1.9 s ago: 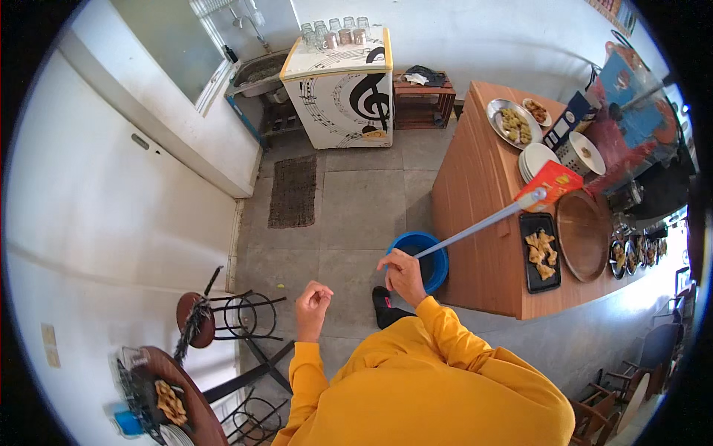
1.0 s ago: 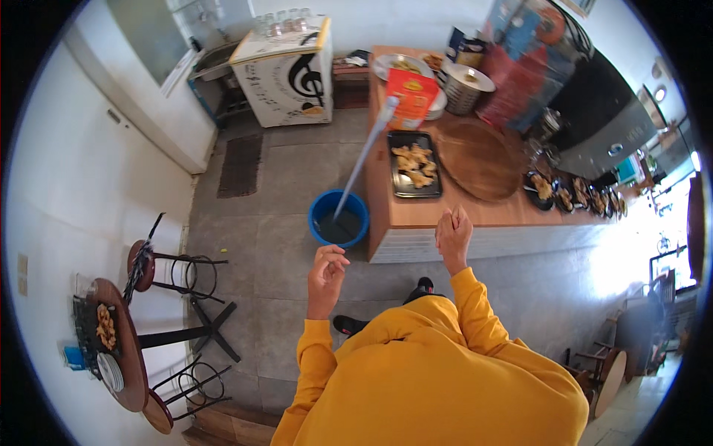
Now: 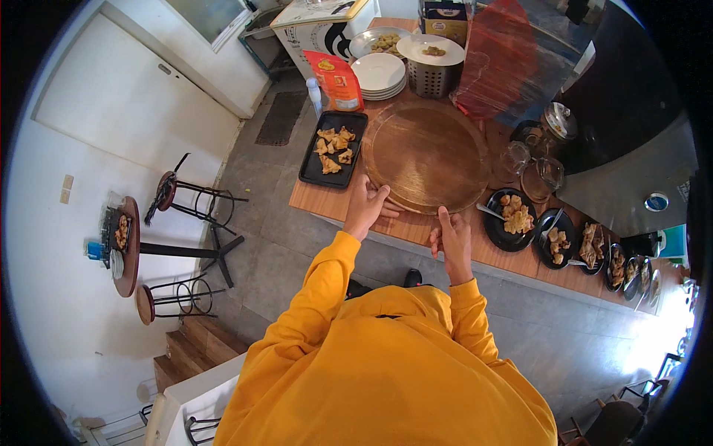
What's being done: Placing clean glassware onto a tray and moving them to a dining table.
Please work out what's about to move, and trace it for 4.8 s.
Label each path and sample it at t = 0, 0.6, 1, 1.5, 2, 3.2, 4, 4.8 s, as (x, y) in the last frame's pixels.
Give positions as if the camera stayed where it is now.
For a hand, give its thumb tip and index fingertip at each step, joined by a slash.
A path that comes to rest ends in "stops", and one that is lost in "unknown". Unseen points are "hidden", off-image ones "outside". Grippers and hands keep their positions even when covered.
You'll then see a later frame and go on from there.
round wooden tray: (424, 156) (392, 158) (328, 176) (219, 227) (196, 229) (235, 127) (246, 81) (311, 20)
left hand: (388, 184)/(382, 181) (354, 202)/(347, 188) (285, 231)/(287, 222) (181, 265)/(184, 251) (168, 260)/(173, 249) (214, 130)/(219, 133) (227, 84)/(233, 90) (291, 22)/(297, 30)
right hand: (443, 208)/(437, 218) (431, 212)/(428, 218) (405, 184)/(408, 169) (272, 197)/(277, 186) (237, 202)/(246, 194) (266, 117)/(271, 121) (266, 84)/(273, 89) (331, 22)/(336, 28)

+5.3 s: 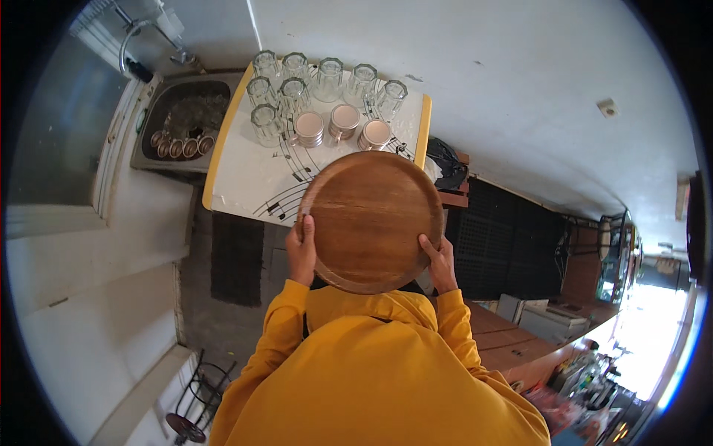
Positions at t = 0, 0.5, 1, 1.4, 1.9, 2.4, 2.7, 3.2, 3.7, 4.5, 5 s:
round wooden tray: (370, 222) (373, 217) (390, 217) (402, 218) (406, 219) (396, 225) (392, 226) (396, 216) (403, 202) (401, 200) (397, 206)
clear drinking glass: (390, 98) (390, 98) (376, 101) (374, 101) (370, 90) (405, 74) (413, 87) (428, 113) (413, 192) (403, 202) (387, 208)
left hand: (308, 217)/(316, 221) (331, 254)/(331, 251) (357, 260)/(352, 255) (368, 260)/(360, 253) (383, 272)/(378, 264) (373, 282)/(365, 272) (368, 280)/(356, 272) (369, 266)/(356, 261) (372, 250)/(369, 241) (370, 249)/(368, 240) (370, 256)/(369, 248)
right hand: (425, 235)/(419, 231) (408, 113)/(406, 99) (383, 105)/(364, 95) (376, 104)/(362, 97) (365, 106)/(364, 99) (410, 86)/(406, 76) (416, 103)/(418, 82) (432, 132)/(421, 110) (420, 220)/(404, 178) (416, 219)/(395, 180) (396, 103)/(379, 88)

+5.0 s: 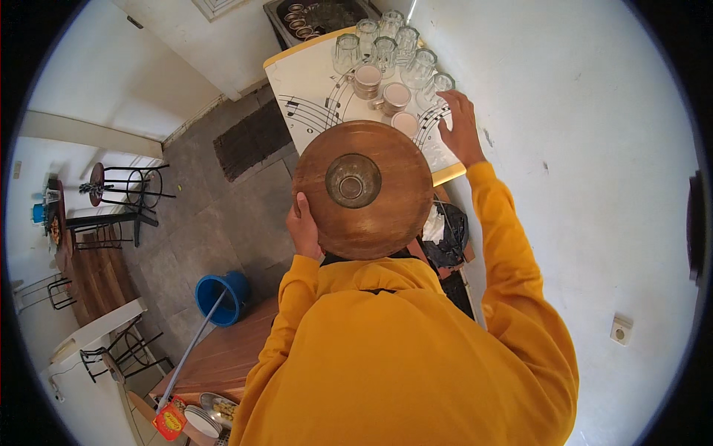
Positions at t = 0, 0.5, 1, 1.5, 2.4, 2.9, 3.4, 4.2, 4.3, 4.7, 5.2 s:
round wooden tray: (362, 190) (353, 199) (342, 211) (341, 201) (346, 190) (355, 187) (381, 189) (443, 229) (447, 236) (472, 274) (499, 339)
clear drinking glass: (353, 182) (344, 196) (338, 213) (326, 198) (327, 181) (334, 177) (362, 180) (434, 213) (442, 222) (470, 261) (493, 321)
clear drinking glass: (436, 91) (442, 88) (443, 87) (473, 118) (462, 157) (402, 182) (430, 193) (472, 252) (475, 264) (487, 306) (498, 354)
left hand: (300, 192)/(312, 194) (289, 214)/(301, 211) (282, 234)/(297, 232) (275, 217)/(288, 215) (280, 194)/(289, 190) (287, 189)/(298, 186) (317, 184)/(324, 180) (397, 185)/(398, 189) (406, 189)/(406, 193) (451, 223)/(444, 224) (493, 303)/(484, 295)
right hand: (444, 120)/(439, 94) (426, 99)/(422, 88) (430, 92)/(431, 86) (451, 112)/(465, 103) (446, 165)/(464, 143) (380, 204)/(412, 159) (408, 215)/(443, 170) (490, 258)/(496, 246) (490, 269)/(498, 259) (499, 312)/(508, 306) (512, 367)/(518, 361)

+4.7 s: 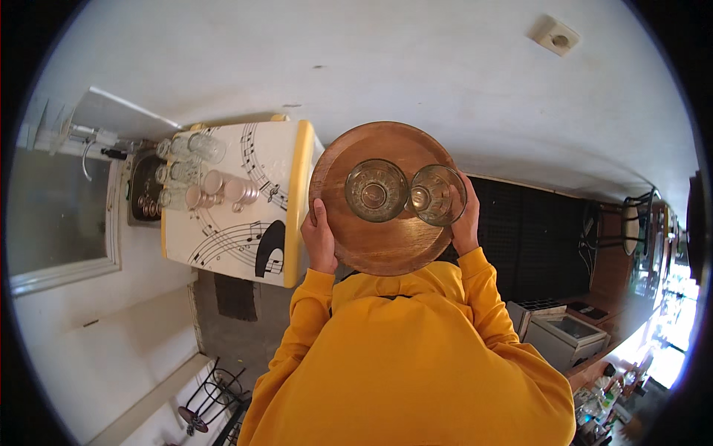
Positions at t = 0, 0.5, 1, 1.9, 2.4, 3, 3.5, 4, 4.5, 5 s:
round wooden tray: (385, 198) (492, 194) (550, 199) (601, 237) (626, 269) (642, 287) (650, 286) (648, 280) (650, 272) (649, 270)
clear drinking glass: (375, 191) (470, 189) (540, 191) (593, 225) (625, 264) (643, 286) (647, 279) (649, 278) (652, 266) (650, 262)
clear drinking glass: (436, 195) (517, 200) (571, 214) (605, 254) (630, 290) (645, 311) (647, 302) (656, 297) (665, 295) (664, 292)
left hand: (317, 199)/(327, 199) (437, 187)/(431, 186) (518, 174)/(510, 180) (593, 206)/(583, 208) (629, 239)/(620, 241) (649, 260)/(642, 264) (652, 261)/(647, 263) (654, 258)/(648, 261) (655, 251)/(650, 253) (655, 252)/(650, 250)
right hand: (449, 186)/(452, 171) (539, 193)/(539, 181) (581, 212)/(583, 203) (613, 258)/(615, 253) (630, 293)/(630, 292) (640, 315)/(638, 315) (647, 308)/(653, 307) (651, 293)/(656, 295) (661, 292)/(663, 296) (660, 293)/(663, 297)

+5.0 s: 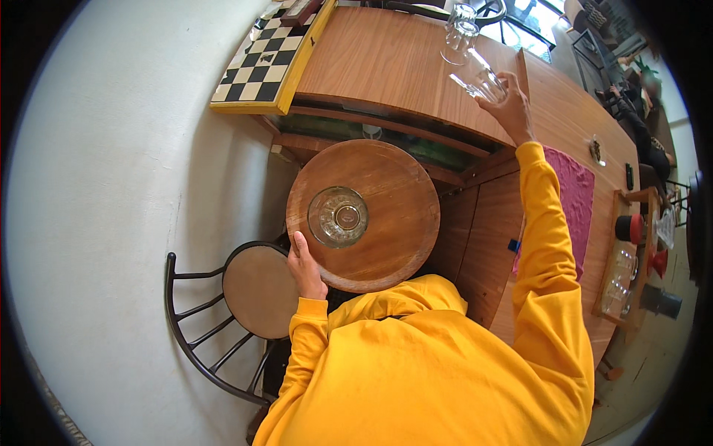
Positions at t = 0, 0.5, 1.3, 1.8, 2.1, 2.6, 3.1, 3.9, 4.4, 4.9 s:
round wooden tray: (363, 215) (371, 201) (365, 199) (358, 205) (352, 210) (350, 212) (343, 211) (339, 210) (349, 205) (344, 206)
clear drinking glass: (339, 216) (354, 194) (349, 193) (336, 204) (329, 211) (321, 214) (322, 194) (440, 74) (455, 88) (449, 94)
clear drinking glass: (478, 77) (460, 65) (455, 68) (460, 67) (457, 68) (460, 57) stops
left hand: (295, 233)/(303, 228) (307, 223)/(314, 217) (301, 225)/(312, 222) (295, 237)/(308, 234) (292, 241)/(304, 236) (290, 244)/(303, 238) (281, 250)/(300, 243) (280, 245)/(289, 241) (288, 237)/(295, 234) (284, 240)/(293, 236)
right hand: (478, 97)/(496, 75) (467, 70)/(468, 48) (463, 67)/(457, 43) (461, 65)/(455, 35) (459, 52)/(461, 22) (361, 229)/(334, 183) (354, 220)/(333, 174) (451, 90)/(458, 62) (468, 96)/(464, 68) (465, 96)/(461, 73)

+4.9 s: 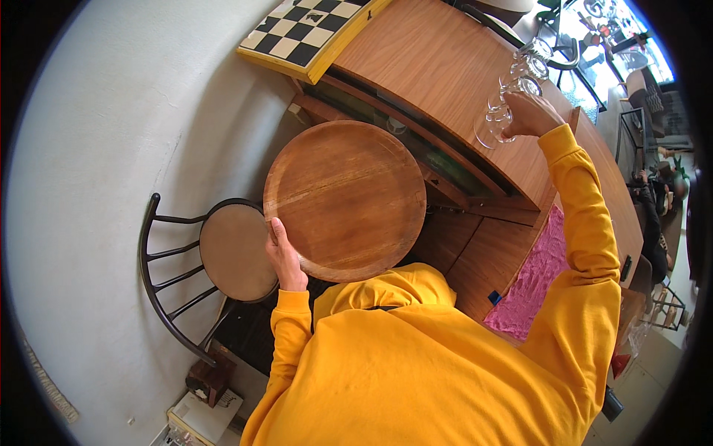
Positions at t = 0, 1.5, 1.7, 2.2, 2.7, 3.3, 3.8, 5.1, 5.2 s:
round wooden tray: (344, 201) (233, 276) (226, 283) (212, 329) (213, 402) (228, 429) (208, 433) (207, 443) (206, 442)
clear drinking glass: (494, 126) (411, 194) (411, 194) hidden hidden hidden hidden hidden hidden
left hand: (273, 219)/(284, 213) (201, 312)/(215, 300) (201, 321)/(214, 310) (203, 365)/(211, 348) (229, 426)/(232, 412) outside/(251, 437) outside/(229, 442) outside outside
right hand: (508, 134)/(513, 108) (258, 214)/(260, 206) (239, 213)/(244, 218) (187, 276)/(190, 269) (178, 380)/(176, 370) (197, 416)/(200, 410) (182, 422)/(185, 418) (190, 434)/(191, 431) (188, 433)/(190, 430)

